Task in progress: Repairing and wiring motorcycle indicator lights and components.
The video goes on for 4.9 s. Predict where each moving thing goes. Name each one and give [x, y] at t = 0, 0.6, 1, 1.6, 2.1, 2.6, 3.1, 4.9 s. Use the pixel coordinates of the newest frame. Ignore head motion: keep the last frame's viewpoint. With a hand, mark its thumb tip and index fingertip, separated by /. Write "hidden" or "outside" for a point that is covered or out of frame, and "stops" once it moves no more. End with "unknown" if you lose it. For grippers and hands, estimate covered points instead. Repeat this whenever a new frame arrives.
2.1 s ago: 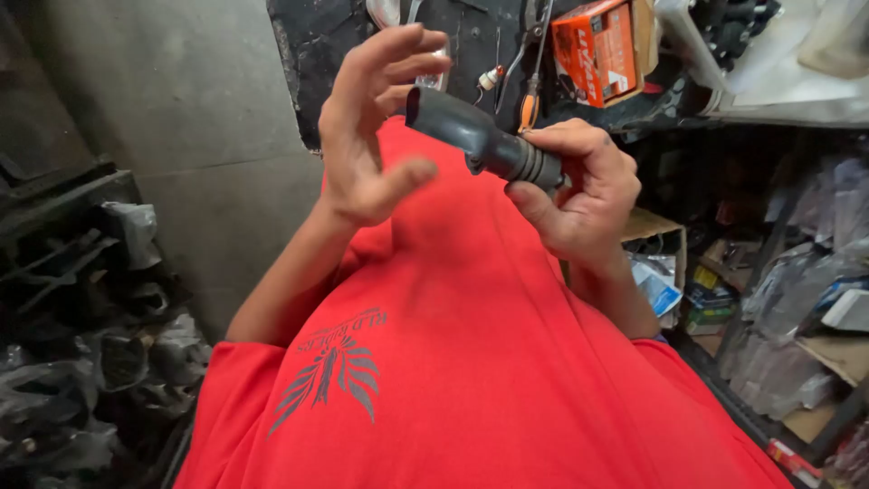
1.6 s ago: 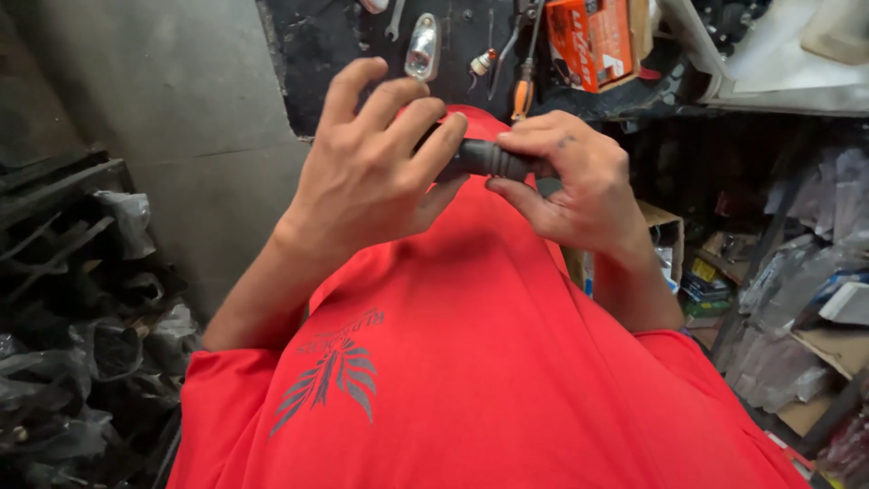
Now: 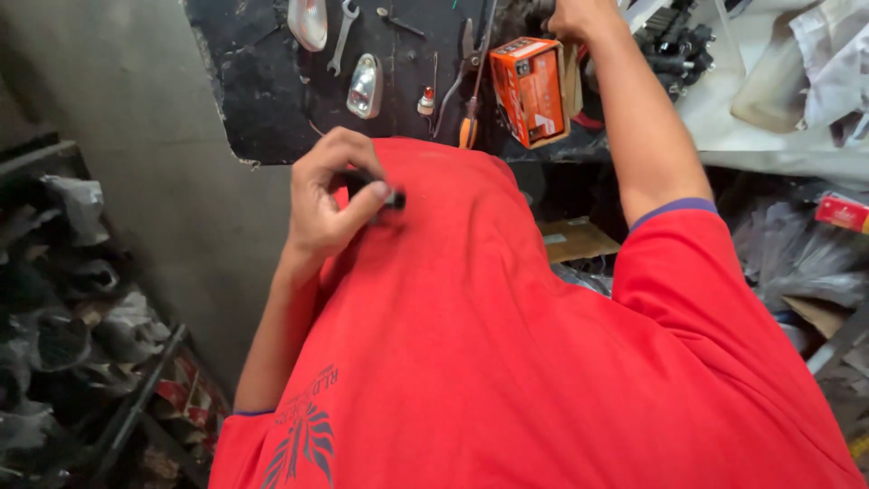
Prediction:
black plastic indicator housing: [364, 187] [390, 226] [366, 292] [356, 310] [352, 302] [347, 302] [348, 288] [376, 253]
fluted rubber stalk with tan end: hidden [432, 166] [409, 226] [396, 272] [388, 268] [388, 272] [385, 261] hidden
ring-ribbed rubber stalk with bolt: hidden [485, 191] [455, 216] [433, 239] [433, 247] [433, 247] [425, 237] hidden
left hand: [386, 186]/[373, 173] [424, 185]/[420, 155] [387, 232]/[408, 201] [409, 299]/[392, 262] [411, 297]/[378, 263] [407, 300]/[380, 263] [406, 291]/[379, 253] [401, 264]/[390, 228]
right hand: [540, 22]/[559, 14] [424, 191]/[453, 163] [461, 239]/[449, 199] [434, 275]/[430, 217] [449, 275]/[430, 227] [453, 252]/[420, 221] [425, 273]/[426, 219] [476, 49]/[494, 54]

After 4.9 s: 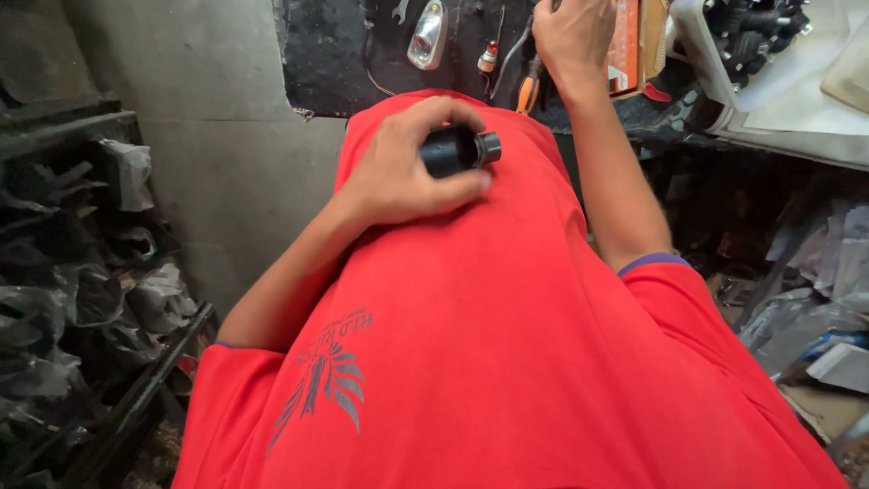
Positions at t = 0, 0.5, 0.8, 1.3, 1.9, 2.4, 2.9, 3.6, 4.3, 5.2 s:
black plastic indicator housing: [451, 151] [439, 139] [437, 151] [441, 178] [460, 191] [452, 206] [453, 212] [464, 211] [424, 211] [442, 215]
ring-ribbed rubber stalk with bolt: hidden [545, 140] [532, 152] [515, 180] [547, 185] [533, 202] [531, 200] [534, 206] [521, 201] [524, 193]
left hand: [479, 162]/[469, 126] [463, 174]/[459, 110] [458, 183]/[456, 122] [468, 193]/[464, 153] [490, 213]/[473, 152] [482, 235]/[478, 180] [487, 230]/[475, 184] [487, 224]/[468, 186] [507, 244]/[418, 123] [474, 236]/[454, 179]
right hand: outside [538, 152]/[552, 111] [521, 175]/[538, 126] [499, 194]/[511, 155] [523, 212]/[540, 165] [514, 222]/[523, 181] [529, 221]/[521, 178] [519, 234]/[522, 184] [525, 224]/[530, 176] [523, 207]/[506, 196]

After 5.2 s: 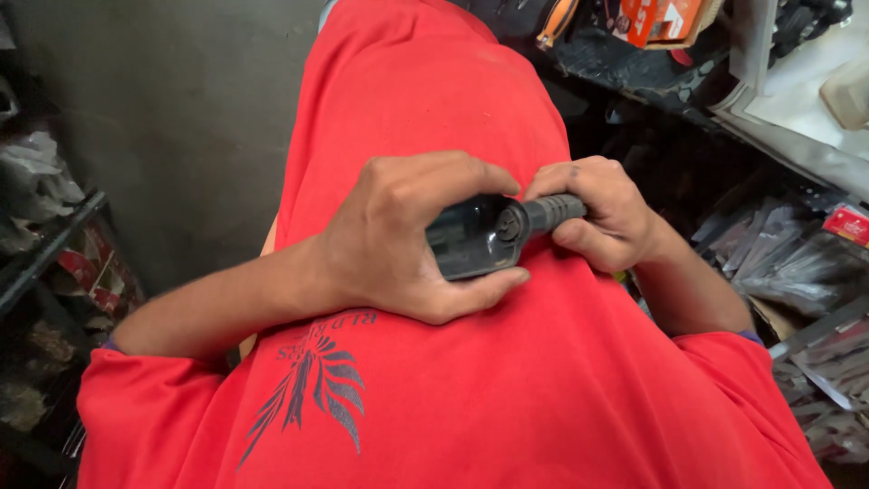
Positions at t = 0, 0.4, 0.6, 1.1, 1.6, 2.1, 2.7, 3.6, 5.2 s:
black plastic indicator housing: [474, 235] [485, 253] [484, 254] [476, 259] [465, 252] [372, 207] [331, 189] [386, 16] outside
ring-ribbed rubber stalk with bolt: [557, 209] [556, 230] [550, 231] [543, 236] [525, 227] [482, 225] [436, 213] [436, 123] [576, 22]
left hand: [506, 269]/[500, 194] [518, 275]/[494, 217] [516, 277]/[496, 220] [505, 281]/[486, 216] [488, 275]/[466, 205] [423, 266]/[423, 157] [354, 228]/[383, 156] outside outside
right hand: [557, 231]/[529, 200] [548, 254]/[534, 223] [539, 263]/[532, 221] [506, 257]/[532, 202] [498, 198]/[524, 193] [473, 215]/[511, 188] [463, 233]/[447, 181] [404, 141]/[442, 87] outside

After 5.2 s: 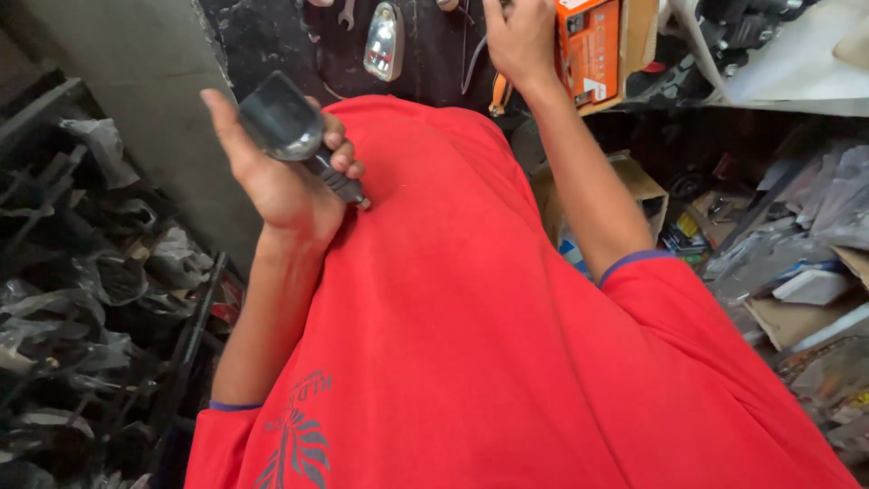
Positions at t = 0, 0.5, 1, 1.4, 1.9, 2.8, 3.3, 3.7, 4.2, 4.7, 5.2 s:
black plastic indicator housing: [281, 117] [338, 138] [321, 162] [301, 174] [293, 197] [330, 213] [348, 225] [355, 231] [353, 235] [354, 243] [357, 237]
ring-ribbed rubber stalk with bolt: [339, 181] [350, 194] [340, 227] [320, 237] hidden hidden hidden hidden hidden hidden hidden
small U-shaped metal clip: hidden hidden hidden [364, 215] [329, 234] hidden hidden hidden [354, 266] [342, 280] hidden
left hand: [198, 104]/[311, 118] [278, 125]/[376, 148] [257, 152]/[361, 171] [249, 191]/[342, 191] [266, 242]/[331, 210] [318, 257]/[355, 223] [324, 251]/[358, 238] [320, 258]/[359, 243] [307, 254]/[346, 251] [307, 271]/[362, 253] [316, 270]/[363, 250]

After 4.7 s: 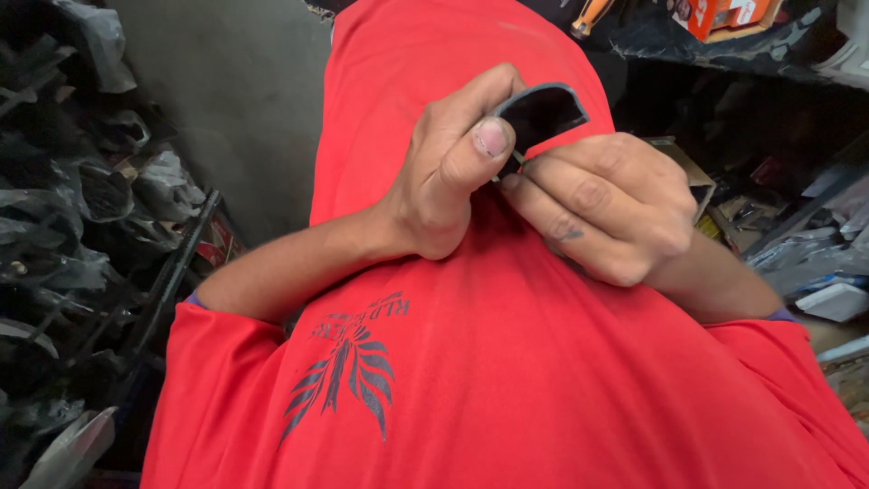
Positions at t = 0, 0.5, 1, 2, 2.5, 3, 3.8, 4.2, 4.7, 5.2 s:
black plastic indicator housing: [539, 117] [550, 108] [558, 117] [479, 54] [451, 85] [425, 116] [404, 140] [416, 143] [440, 173] [460, 183]
ring-ribbed rubber stalk with bolt: hidden hidden hidden [529, 124] [575, 162] [506, 153] [495, 159] [502, 154] [525, 187] [545, 197]
small U-shaped metal clip: [513, 162] hidden hidden hidden hidden hidden [533, 141] [539, 152] [546, 165] [553, 186]
left hand: [499, 129]/[512, 149] [515, 126]/[515, 144] [530, 131]/[520, 143] [396, 14]/outside outside [484, 184]/[503, 121] [478, 186]/[488, 135] [481, 178]/[509, 134] [495, 200]/[539, 156] [512, 215]/[538, 169]
right hand: [521, 163]/[510, 165] [531, 166]/[519, 159] [542, 163]/[535, 148] [499, 150]/[520, 105] [521, 174]/[556, 170] [531, 186]/[476, 152] [551, 132]/[576, 158] [544, 151]/[533, 151] [565, 200]/[588, 105] [549, 232]/[553, 161]

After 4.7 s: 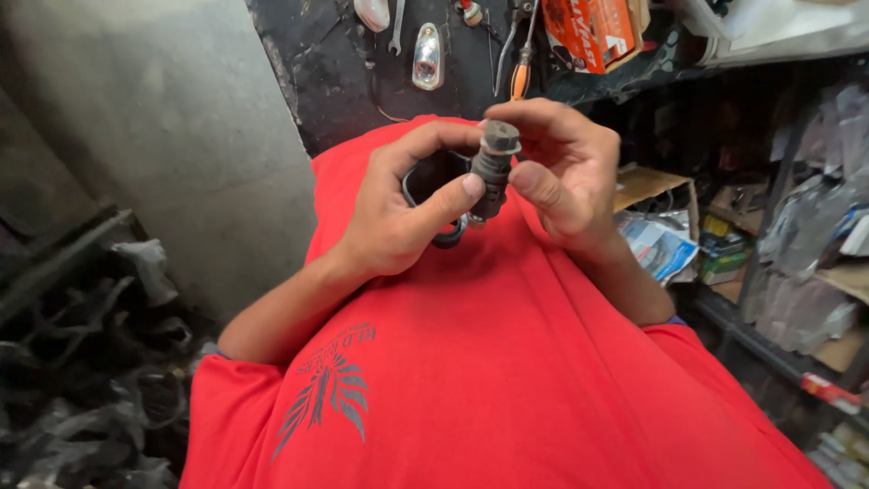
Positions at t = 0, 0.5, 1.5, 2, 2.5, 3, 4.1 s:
black plastic indicator housing: [434, 183] [451, 187] [439, 196] [442, 167] [455, 158] [481, 163] [463, 183]
ring-ribbed rubber stalk with bolt: [493, 168] [510, 171] [502, 202] [510, 175] [520, 173] [531, 162] [502, 151]
small U-shaped metal clip: [498, 148] [511, 162] [492, 198] [487, 162] [470, 119] [468, 145] [423, 192]
left hand: [476, 183]/[494, 147] [495, 194]/[499, 159] [485, 222]/[492, 184] [489, 183]/[485, 158] [474, 135]/[479, 124] [472, 175]/[472, 133] [426, 228]/[414, 149]
right hand: [520, 162]/[509, 107] [521, 187]/[504, 147] [512, 200]/[498, 166] [540, 160]/[519, 147] [530, 173]/[516, 132] [555, 175]/[561, 127] [498, 179]/[500, 140]

